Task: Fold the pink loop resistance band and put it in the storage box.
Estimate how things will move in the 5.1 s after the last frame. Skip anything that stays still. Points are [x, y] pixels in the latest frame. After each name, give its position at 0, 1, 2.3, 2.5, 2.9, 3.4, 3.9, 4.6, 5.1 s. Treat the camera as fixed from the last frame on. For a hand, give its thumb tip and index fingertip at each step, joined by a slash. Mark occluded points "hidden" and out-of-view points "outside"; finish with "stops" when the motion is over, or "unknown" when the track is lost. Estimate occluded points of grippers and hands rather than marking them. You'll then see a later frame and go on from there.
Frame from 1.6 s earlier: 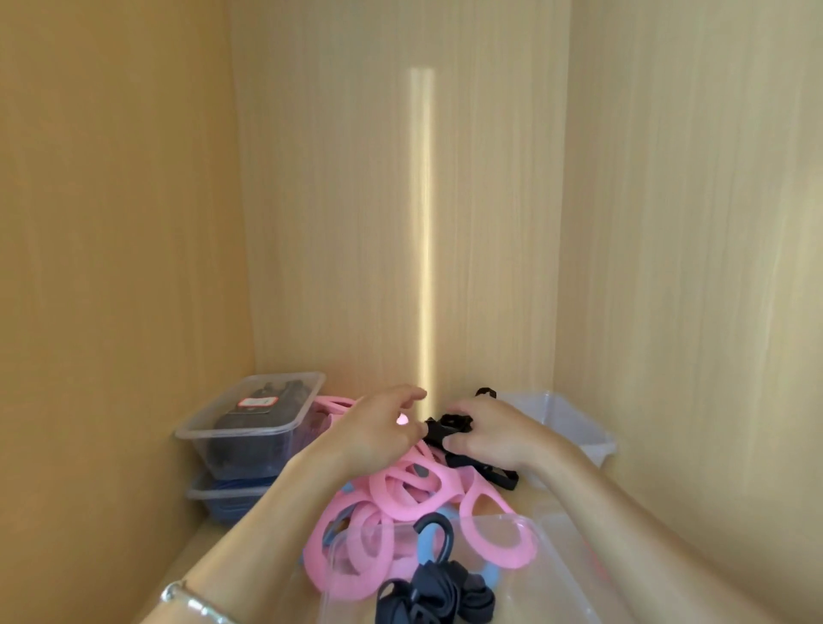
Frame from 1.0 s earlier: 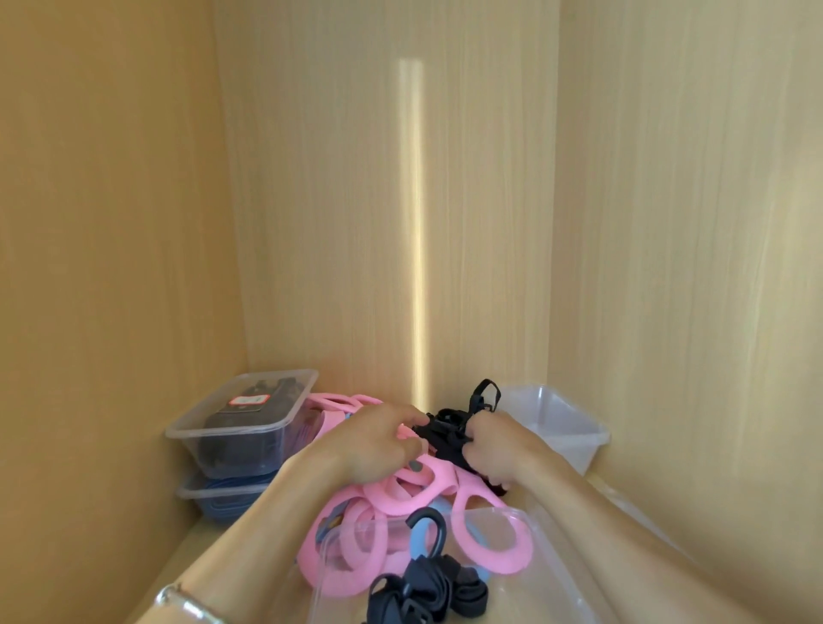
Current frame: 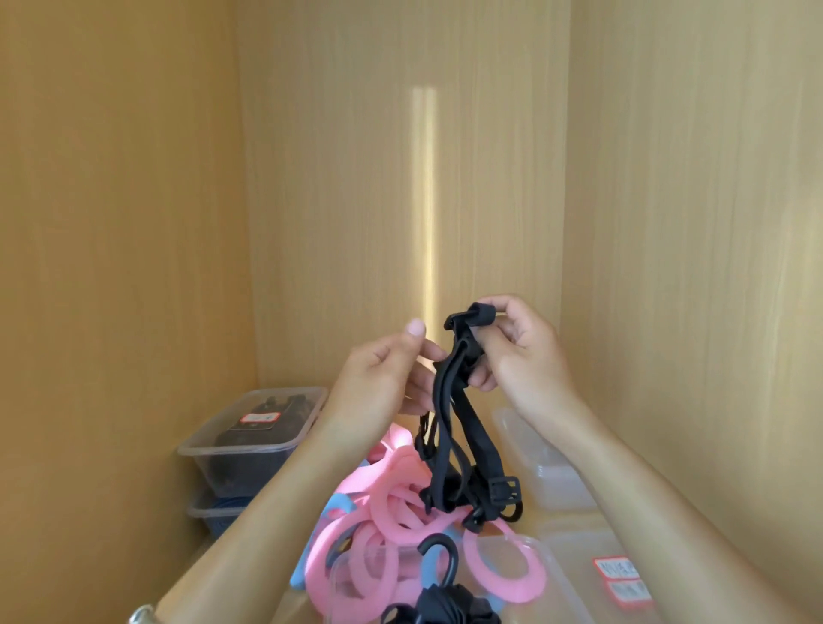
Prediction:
black elastic strap with hooks: [460, 418] [419, 398] [446, 440] [419, 422] [446, 449] [471, 433] [457, 406] [446, 398] [461, 395]
left hand: [432, 328]/[447, 361] [364, 309]/[398, 308] [400, 354]/[400, 369] [343, 320]/[338, 327] [407, 312]/[394, 325] [495, 384]/[468, 363] [443, 367]/[443, 367] [402, 354]/[419, 339] [451, 377]/[446, 357]
right hand: [478, 324]/[465, 313] [426, 412]/[437, 430] [446, 383]/[430, 353] [449, 417]/[462, 427] [415, 373]/[431, 356] [466, 346]/[452, 348] [501, 308]/[491, 313] [498, 327]/[490, 334] [541, 301]/[532, 303]

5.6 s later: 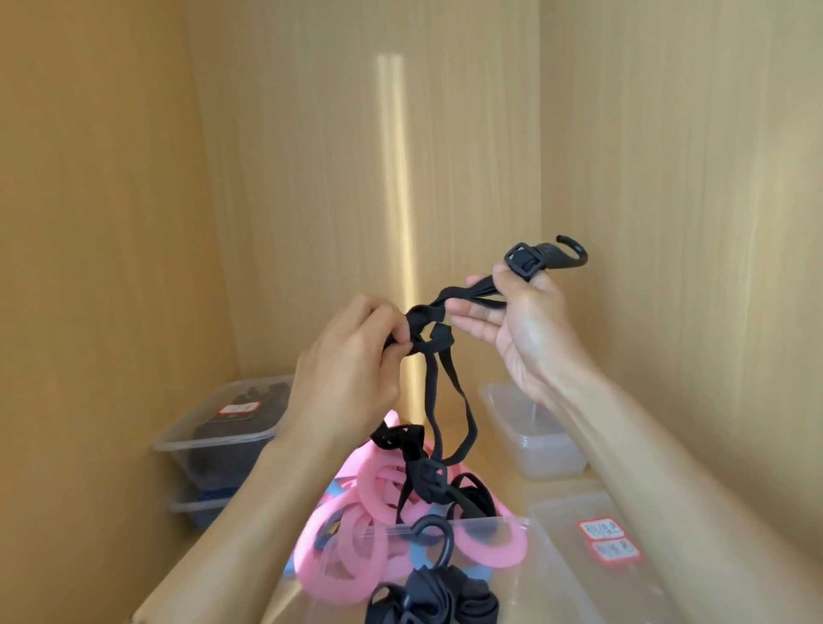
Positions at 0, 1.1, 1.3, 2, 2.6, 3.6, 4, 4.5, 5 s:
black elastic strap with hooks: [435, 360] [395, 349] [408, 343] [432, 346] [418, 328] [448, 385] [364, 297] [432, 400] [410, 361]
left hand: [400, 336]/[404, 339] [314, 334]/[313, 310] [344, 358]/[366, 349] [423, 375]/[437, 380] [385, 382]/[404, 379] [425, 444]/[439, 431] [287, 294]/[316, 292] [446, 400]/[431, 360] [391, 379]/[396, 390]
right hand: [498, 263]/[491, 266] [506, 248]/[497, 258] [514, 225]/[507, 233] [502, 210]/[491, 218] [578, 162]/[567, 168] [554, 214]/[547, 229] [522, 232]/[514, 246] [492, 234]/[484, 244] [553, 194]/[542, 196]

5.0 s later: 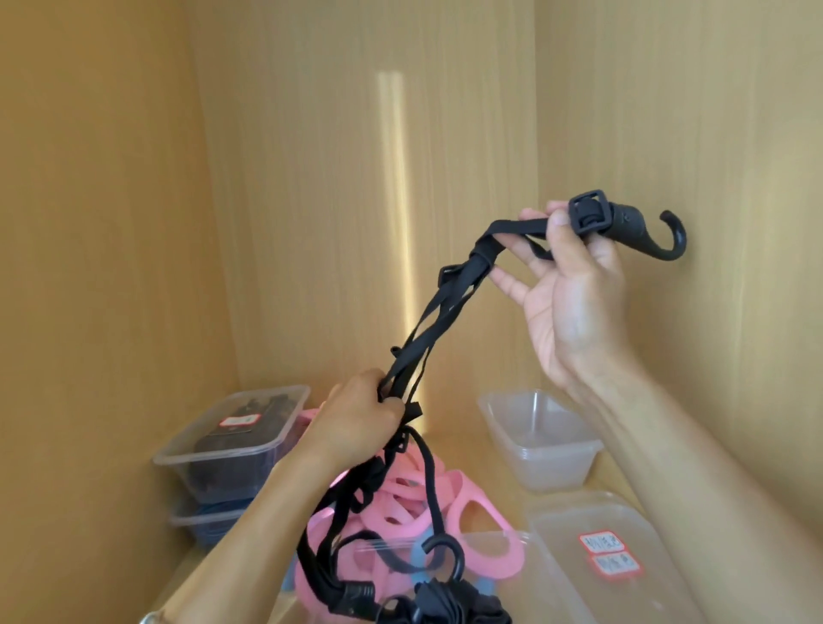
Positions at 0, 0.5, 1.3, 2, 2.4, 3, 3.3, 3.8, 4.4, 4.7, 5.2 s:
black elastic strap with hooks: [409, 373] [360, 314] [454, 437] [444, 431] [453, 455] [444, 454] [453, 453] [451, 447] [447, 460] [452, 447] [444, 429]
left hand: [390, 391]/[396, 402] [319, 305]/[318, 286] [384, 555]/[419, 530] [343, 427]/[361, 442] [435, 316]/[417, 290] [378, 348]/[407, 342] [386, 356]/[412, 380] [418, 361]/[414, 341] [372, 358]/[374, 365] [389, 370]/[397, 384] [372, 329]/[373, 341]
right hand: [548, 212]/[537, 214] [511, 230]/[504, 232] [460, 292]/[455, 312] [460, 305]/[454, 317] [401, 379]/[397, 395] [428, 366]/[419, 357] [423, 348]/[421, 352] [415, 369]/[408, 372] [406, 411]/[401, 392] [426, 338]/[430, 339] [419, 334]/[414, 352]

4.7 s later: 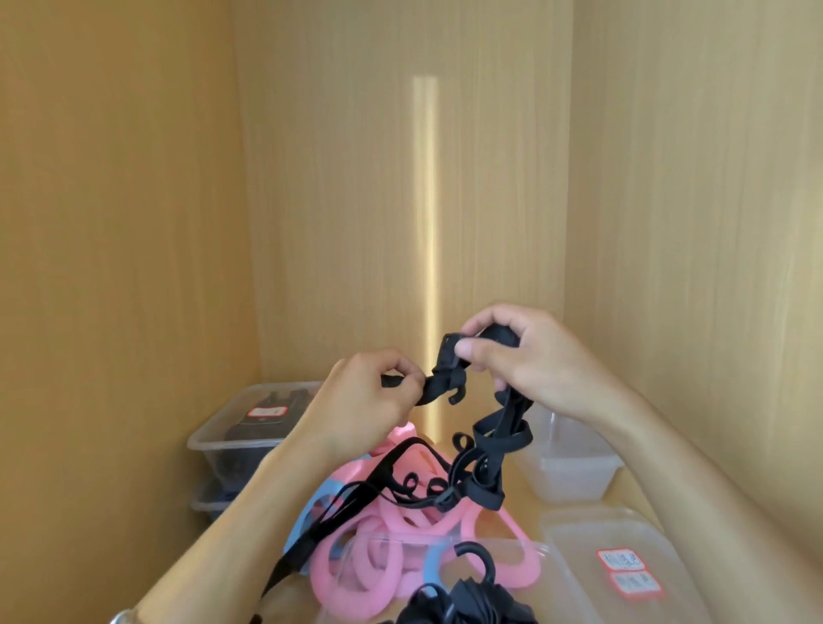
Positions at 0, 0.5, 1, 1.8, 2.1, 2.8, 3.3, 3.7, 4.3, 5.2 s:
black elastic strap with hooks: [476, 450] [469, 431] [442, 376] [441, 363] [445, 364] [438, 369] [453, 376] [435, 338] [419, 360] [445, 391]
left hand: [415, 370]/[422, 384] [403, 328]/[403, 340] [382, 279]/[379, 293] [442, 319]/[452, 338] [450, 313]/[444, 330] [391, 344]/[374, 327] [412, 387]/[426, 387] [404, 313]/[406, 333] [416, 334]/[389, 326] [415, 396]/[419, 383]
right hand: [454, 339]/[458, 341] [447, 335]/[441, 353] [462, 364]/[453, 353] [413, 388]/[403, 338] [435, 385]/[419, 399] [426, 379]/[437, 386] [454, 308]/[433, 322] [434, 323]/[415, 335] [416, 382]/[409, 348] [468, 359]/[422, 352]

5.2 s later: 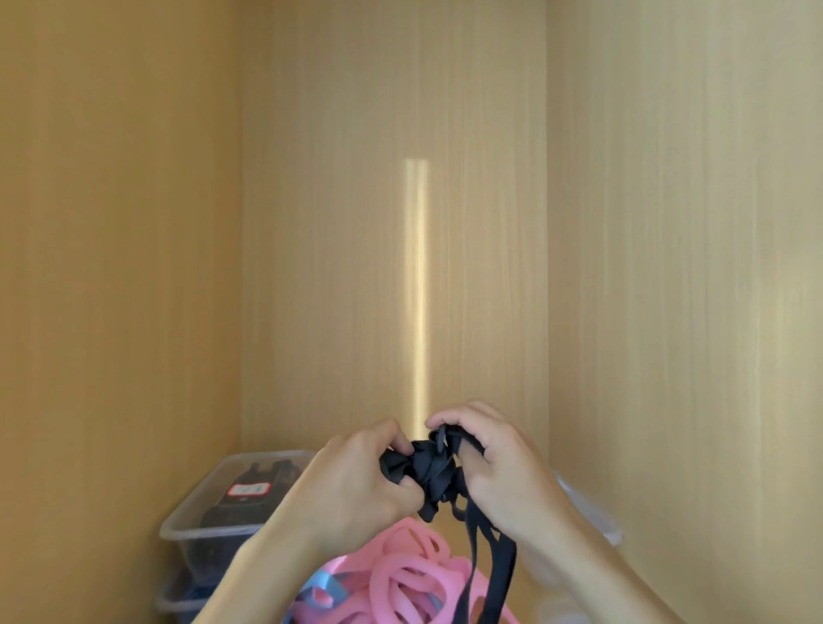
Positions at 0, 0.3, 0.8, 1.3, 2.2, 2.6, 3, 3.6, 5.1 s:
black elastic strap with hooks: [440, 473] [450, 498] [433, 435] [407, 418] [400, 443] [447, 477] [460, 465] [400, 416] outside
left hand: [409, 478]/[414, 463] [418, 502]/[434, 488] [407, 420]/[407, 427] [384, 392]/[391, 406] [394, 436]/[372, 433] [428, 474]/[411, 469] [423, 471]/[437, 482] [378, 408]/[366, 417] outside
right hand: [462, 437]/[418, 432] [474, 443]/[424, 447] [428, 427]/[416, 424] [392, 474]/[394, 435] [439, 449]/[426, 433] [435, 431]/[438, 424] [443, 415]/[441, 438] [401, 464]/[379, 437] outside

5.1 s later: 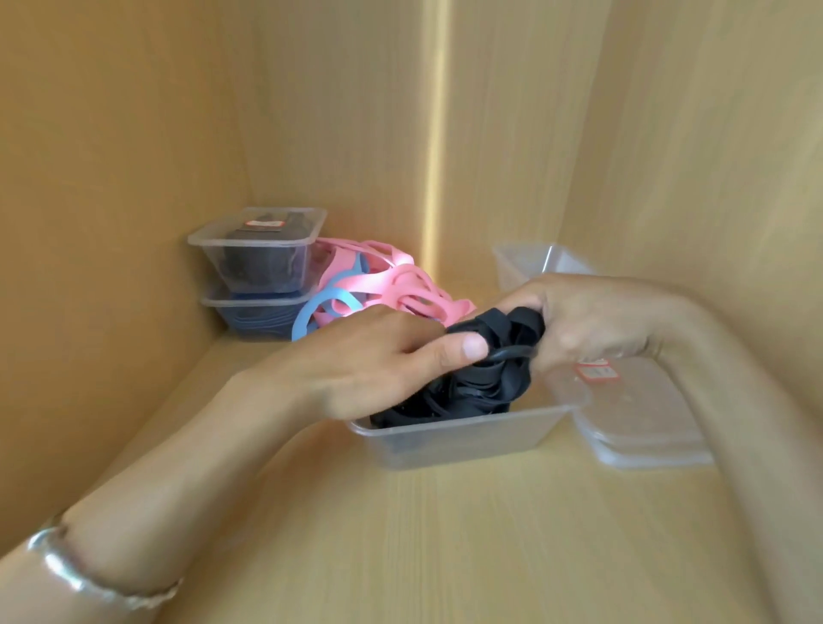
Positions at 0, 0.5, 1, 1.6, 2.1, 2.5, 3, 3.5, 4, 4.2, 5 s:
black elastic strap with hooks: [489, 363] [497, 373] [494, 375] [484, 382] [481, 373] [479, 382] [483, 380] [499, 387] [498, 390] [495, 390] [485, 389]
clear plastic lid with label: [643, 401] [643, 401] [643, 401] [643, 401] [643, 401] [643, 401] [643, 401] [643, 401] [651, 407] [625, 358] [487, 295]
left hand: [500, 339]/[444, 395] [515, 409]/[466, 350] [511, 413]/[468, 353] [519, 417]/[476, 347] [477, 384]/[476, 297] [491, 407]/[481, 353] [464, 342]/[467, 305] [493, 390]/[511, 351] [482, 400]/[516, 380] [475, 396]/[510, 374] [324, 287]/[351, 313]
right hand: [507, 393]/[473, 372] [523, 387]/[458, 344] [504, 378]/[462, 348] [474, 380]/[427, 374] [500, 401]/[454, 356] [485, 398]/[457, 384] [497, 331]/[452, 327] [533, 306]/[543, 333] [558, 382]/[579, 388] [572, 306]/[607, 317] [514, 313]/[465, 279]

